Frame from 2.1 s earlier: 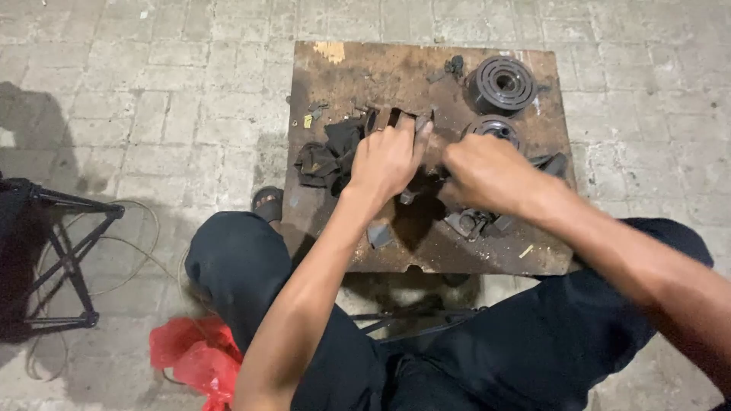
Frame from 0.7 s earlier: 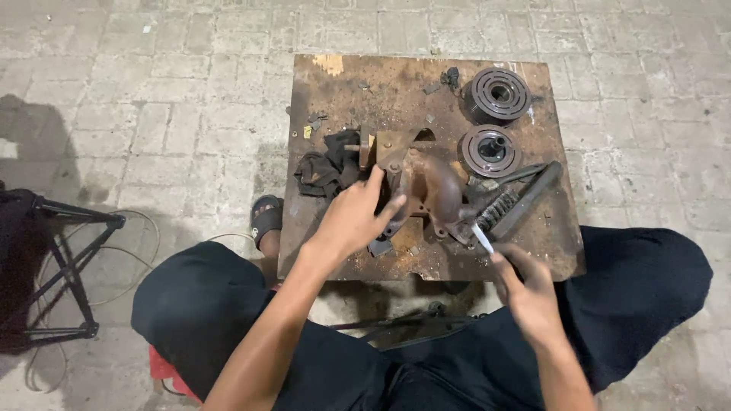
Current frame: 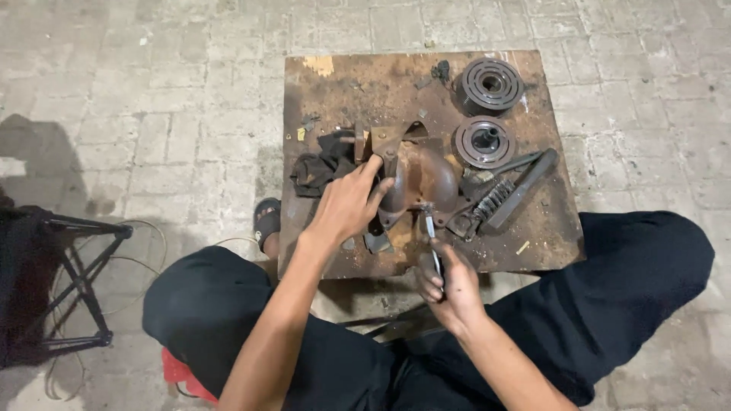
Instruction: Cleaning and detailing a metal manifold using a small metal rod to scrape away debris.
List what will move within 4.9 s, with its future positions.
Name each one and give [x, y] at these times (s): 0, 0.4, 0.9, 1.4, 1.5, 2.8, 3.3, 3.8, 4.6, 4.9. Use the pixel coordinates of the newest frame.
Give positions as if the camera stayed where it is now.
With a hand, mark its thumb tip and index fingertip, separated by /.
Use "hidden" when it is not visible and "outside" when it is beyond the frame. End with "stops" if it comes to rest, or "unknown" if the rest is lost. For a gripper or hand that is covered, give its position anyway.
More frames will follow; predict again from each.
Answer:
small metal scraping rod: [434, 247] [417, 234] [423, 228] [422, 233] [430, 241] [419, 228] [467, 253] [456, 192] hidden hidden
left hand: [386, 179]/[380, 164] [385, 177]/[380, 159] [384, 182]/[378, 165] [386, 183]/[380, 167] [386, 184]/[380, 167] [389, 182]/[383, 166] [397, 170]/[386, 150] [403, 155]/[394, 151] stops
right hand: [435, 238]/[427, 244] [418, 219]/[411, 217] [426, 218]/[425, 225] [426, 222]/[423, 221] [435, 226]/[433, 228] [422, 215]/[425, 220] [474, 279]/[474, 246] [475, 200]/[489, 201] [460, 181]/[459, 186] [466, 187]/[469, 191]

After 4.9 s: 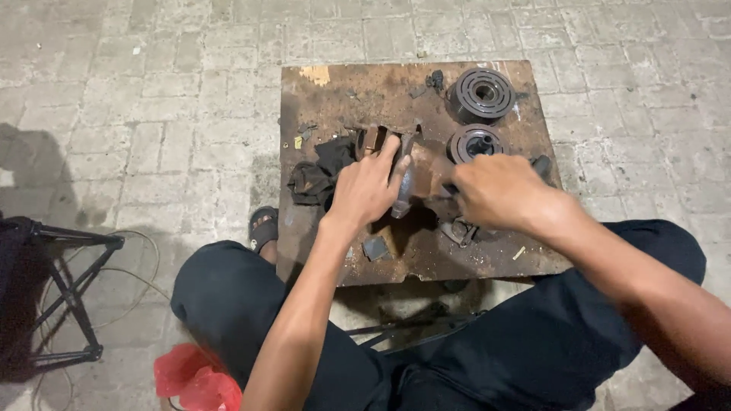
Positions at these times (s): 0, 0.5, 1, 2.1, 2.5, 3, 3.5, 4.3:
right hand: [470, 191]/[472, 195] [459, 189]/[462, 187] [459, 197]/[462, 193] [432, 178]/[439, 175] [454, 182]/[456, 179] [459, 183]/[459, 175] [457, 183]/[463, 179] [440, 178]/[445, 172]

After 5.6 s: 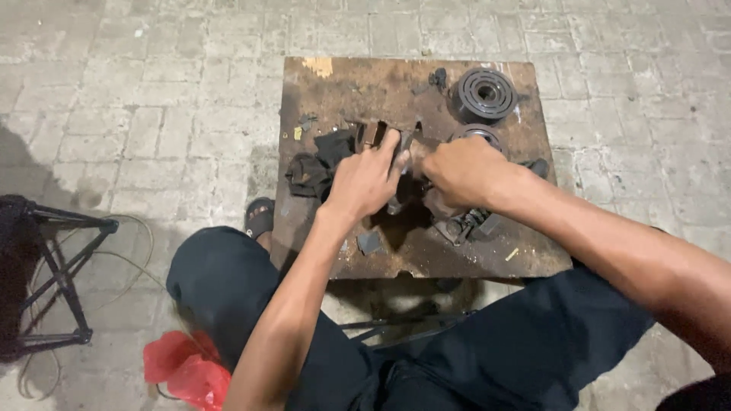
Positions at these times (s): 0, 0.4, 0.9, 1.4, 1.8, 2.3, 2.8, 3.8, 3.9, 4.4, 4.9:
right hand: [449, 186]/[454, 180] [445, 196]/[447, 186] [449, 191]/[452, 189] [455, 196]/[463, 203] [452, 192]/[462, 196] [473, 191]/[445, 173] [456, 202]/[458, 199] [454, 191]/[454, 189] [442, 193]/[445, 191] stops

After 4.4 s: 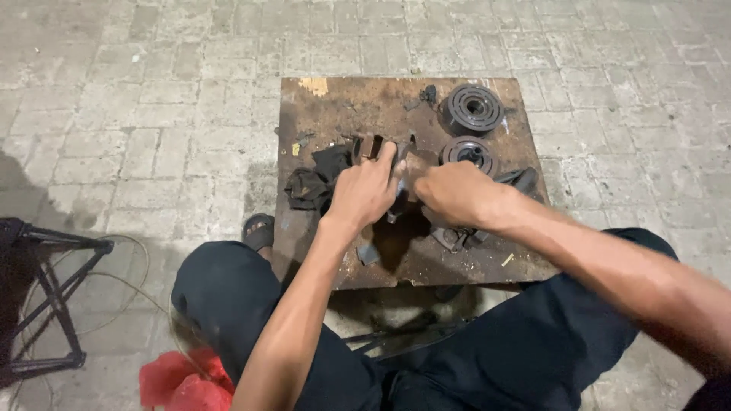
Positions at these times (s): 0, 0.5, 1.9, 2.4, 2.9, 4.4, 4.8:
small metal scraping rod: hidden hidden hidden [434, 208] [463, 202] hidden hidden
right hand: [438, 198]/[442, 198] [432, 199]/[442, 202] [449, 208]/[448, 207] [441, 217]/[454, 213] [473, 211]/[460, 192] [445, 187]/[449, 185] [430, 170]/[439, 173]

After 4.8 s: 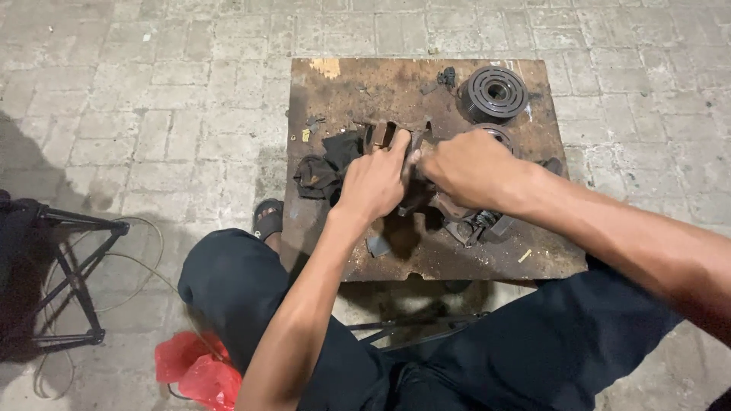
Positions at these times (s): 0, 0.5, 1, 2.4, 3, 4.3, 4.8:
right hand: [443, 166]/[452, 169] [446, 181]/[459, 187] [450, 183]/[468, 200] [454, 183]/[461, 193] [439, 187]/[456, 190] [445, 195]/[448, 186] [475, 188]/[461, 174]

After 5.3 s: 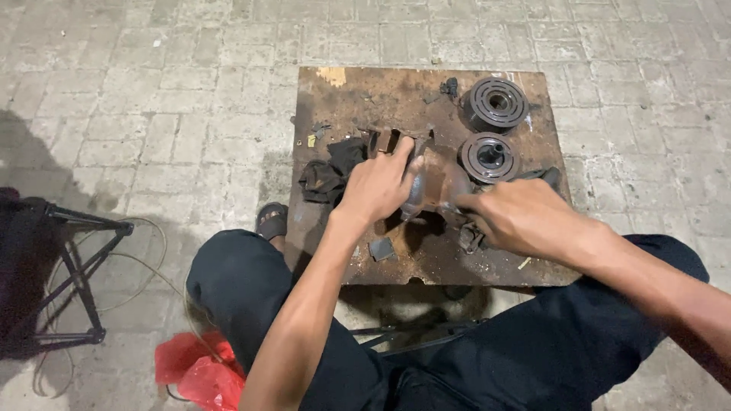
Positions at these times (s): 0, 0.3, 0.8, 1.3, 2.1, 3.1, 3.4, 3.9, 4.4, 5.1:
rusty metal manifold: [426, 177] [426, 177] [423, 177] [427, 176] [429, 177] [421, 181] [424, 183] [425, 184] [433, 190] [441, 187]
small metal scraping rod: [457, 210] [433, 205] [428, 203] hidden hidden hidden hidden hidden [600, 154] [643, 155]
left hand: [415, 163]/[407, 158] [414, 165]/[404, 158] [414, 163]/[403, 160] [415, 160]/[406, 156] [417, 166]/[406, 164] [414, 168]/[401, 168] [411, 162]/[401, 159] [414, 169]/[400, 164] [424, 177]/[404, 171] [424, 184]/[407, 167]
right hand: [482, 207]/[463, 200] [454, 202]/[440, 198] [447, 203]/[435, 198] [450, 208]/[437, 196] [455, 206]/[441, 200] [445, 203]/[450, 202] [476, 212]/[476, 210] [472, 217]/[473, 210] [615, 163]/[607, 162] [649, 148]/[653, 124]

